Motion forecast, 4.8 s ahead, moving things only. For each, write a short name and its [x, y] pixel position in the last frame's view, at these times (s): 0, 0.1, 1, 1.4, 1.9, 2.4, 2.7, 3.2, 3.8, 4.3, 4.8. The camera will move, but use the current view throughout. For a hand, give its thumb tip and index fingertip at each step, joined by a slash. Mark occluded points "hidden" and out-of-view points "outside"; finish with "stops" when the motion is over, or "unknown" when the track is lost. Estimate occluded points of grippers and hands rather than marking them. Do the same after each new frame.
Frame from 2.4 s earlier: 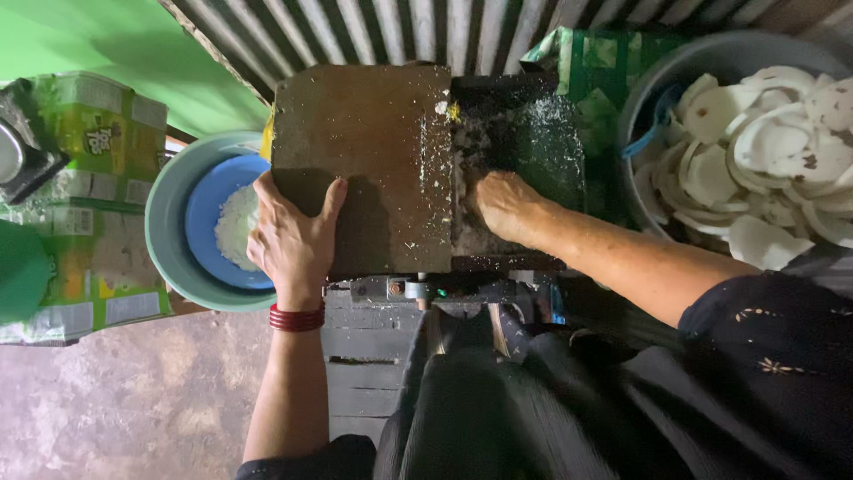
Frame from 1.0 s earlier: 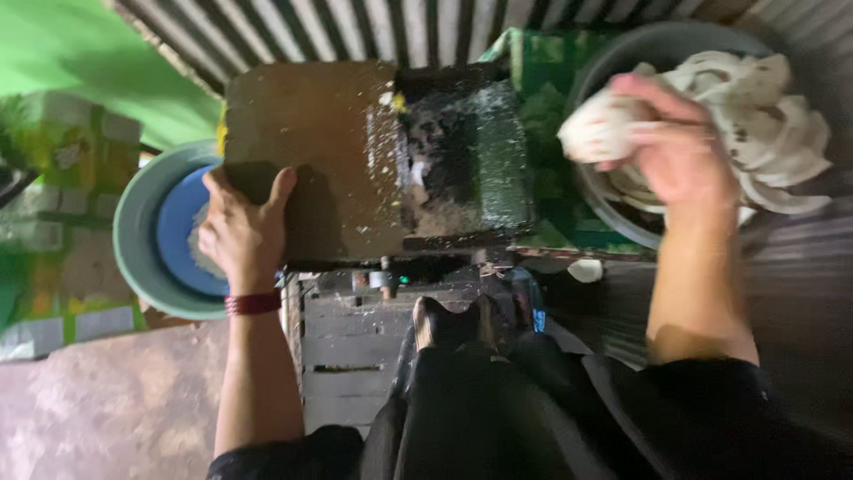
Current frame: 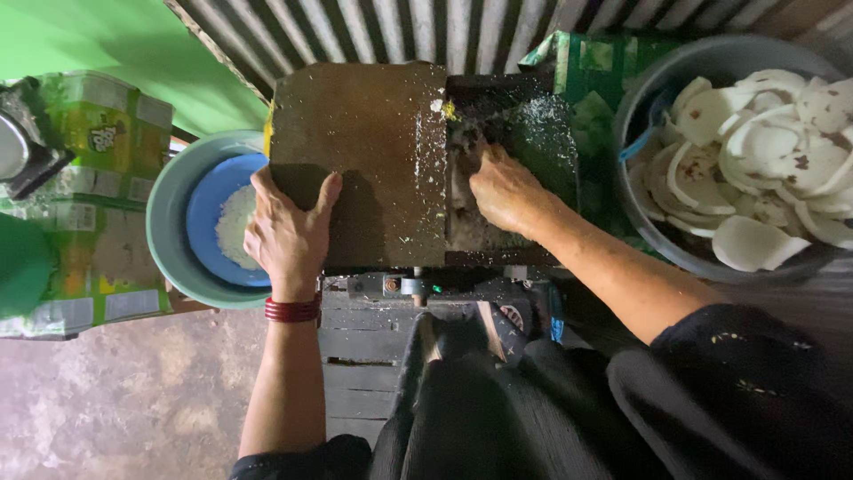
broad white coconut piece: [756, 245] [756, 245] [756, 245] [756, 245] [756, 245] [756, 245] [758, 229] [514, 151] [471, 151] [470, 156] [468, 161]
right hand: [490, 192]/[490, 186] [485, 188]/[484, 174] [486, 197]/[488, 198] [484, 194]/[491, 201] [482, 204]/[482, 206] [547, 194]/[548, 168] [741, 253]/[736, 214] [519, 155]/[513, 109] [496, 167]/[494, 160] [490, 179]/[492, 172] [499, 172]/[503, 168]

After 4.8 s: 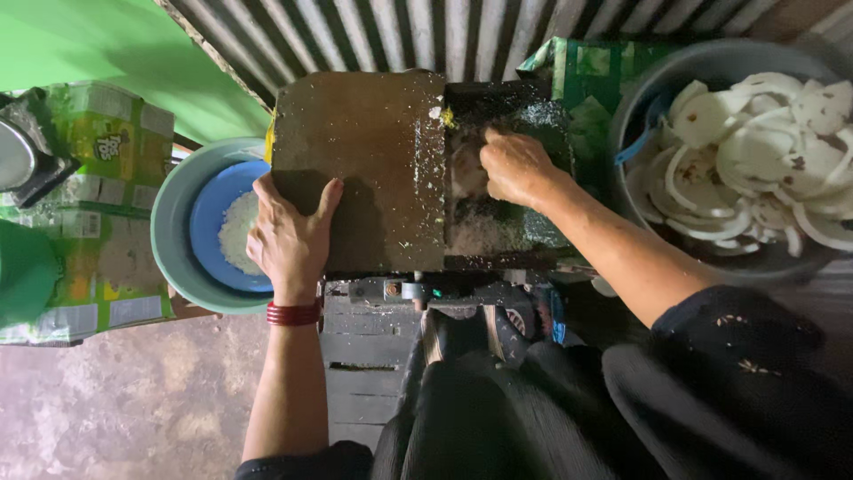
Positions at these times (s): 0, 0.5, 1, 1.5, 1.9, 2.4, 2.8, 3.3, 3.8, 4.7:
curved white coconut pieces: hidden hidden hidden hidden hidden hidden hidden hidden [704, 176] [474, 160]
right hand: [499, 176]/[502, 172] [492, 182]/[492, 180] [489, 198]/[491, 197] [479, 200]/[474, 197] [493, 188]/[497, 194] [488, 191]/[493, 192] [484, 190]/[487, 194] [468, 198]/[473, 202] [699, 171]/[695, 161] [490, 176]/[490, 126]

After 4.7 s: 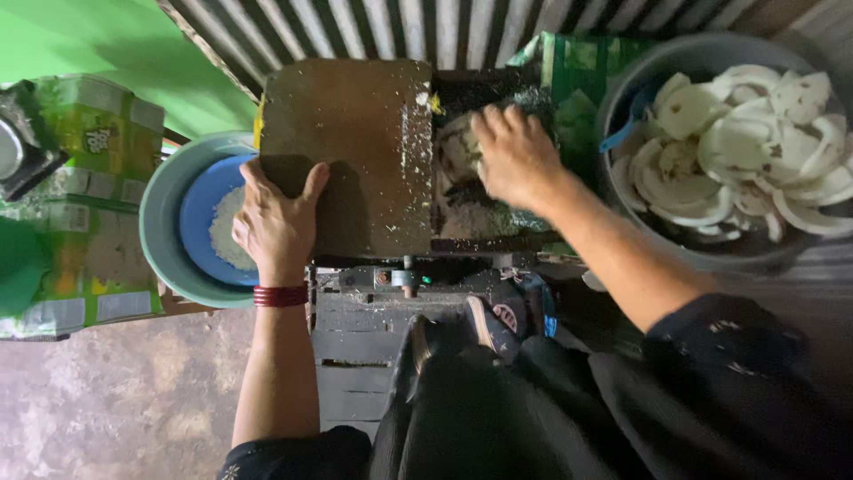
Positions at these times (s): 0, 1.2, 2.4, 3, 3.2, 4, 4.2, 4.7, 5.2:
curved white coconut pieces: [461, 147] [458, 169] [458, 168] [457, 168] [456, 169] [451, 179] hidden hidden hidden
right hand: [477, 162]/[477, 113] [484, 196]/[461, 146] [485, 197]/[490, 196] [493, 195]/[486, 189] [491, 204]/[501, 206] [480, 211]/[479, 210] [482, 203]/[483, 203] [466, 206]/[471, 208] [489, 180]/[486, 167]

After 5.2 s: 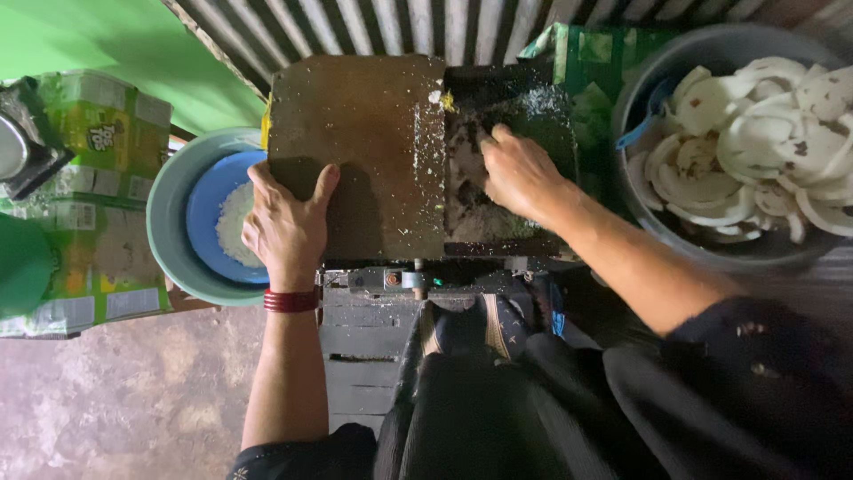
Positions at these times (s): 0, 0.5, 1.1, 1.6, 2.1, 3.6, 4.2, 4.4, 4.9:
rounded white coconut pieces: hidden hidden hidden [746, 128] [563, 131] [472, 159] [463, 167] hidden hidden
right hand: [503, 179]/[499, 165] [485, 167]/[488, 170] [462, 179]/[466, 185] [738, 125]/[768, 87] [589, 126]/[574, 99] [502, 158]/[504, 155] [489, 175]/[487, 176] [483, 174]/[482, 178] [492, 177]/[493, 178]

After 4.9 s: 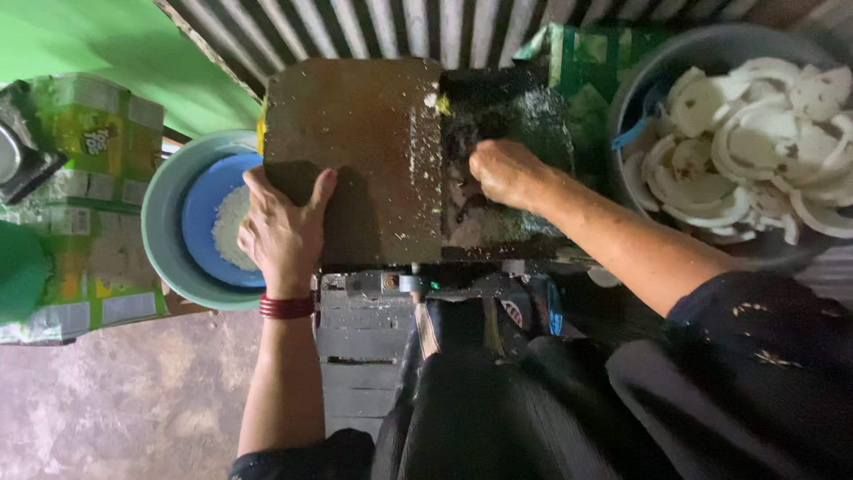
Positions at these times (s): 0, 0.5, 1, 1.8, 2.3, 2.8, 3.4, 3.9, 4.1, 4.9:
nested white coconut wedges: [698, 104] [698, 104] [698, 104] [701, 95] [507, 133] [469, 150] [463, 157] hidden hidden hidden
right hand: [489, 179]/[490, 181] [475, 185]/[479, 188] [474, 194]/[474, 196] [707, 76]/[705, 55] [519, 152]/[511, 94] [496, 175]/[497, 166] [485, 187]/[488, 179] [493, 186]/[498, 181] [487, 186]/[491, 187] [497, 186]/[499, 185]

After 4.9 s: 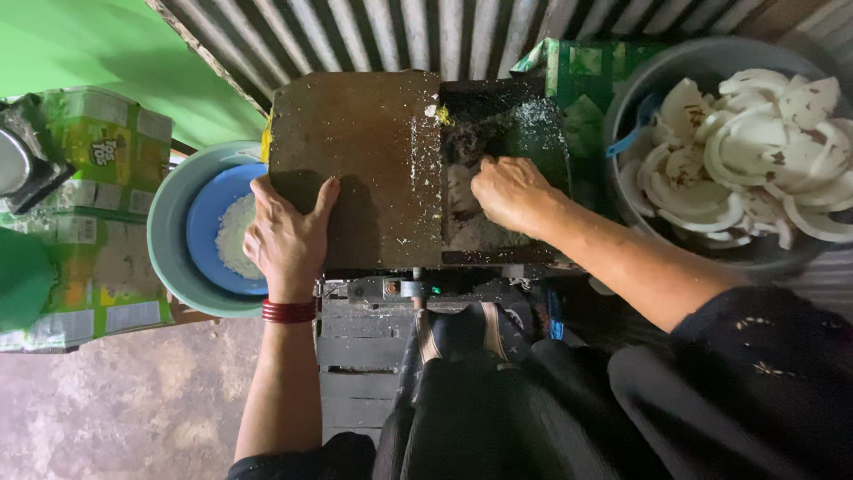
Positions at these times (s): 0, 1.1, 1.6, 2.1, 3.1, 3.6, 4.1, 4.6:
white coconut chunk: hidden hidden hidden [673, 227] [471, 148] [461, 148] stops
left hand: [336, 182]/[274, 185] [319, 206]/[246, 206] unknown
right hand: [496, 194]/[498, 193] [462, 192]/[470, 162] [620, 271]/[632, 249] [660, 239]/[668, 228] [482, 151]/[463, 129] [490, 161]/[479, 138] [489, 171]/[485, 159] [478, 172]/[484, 167]

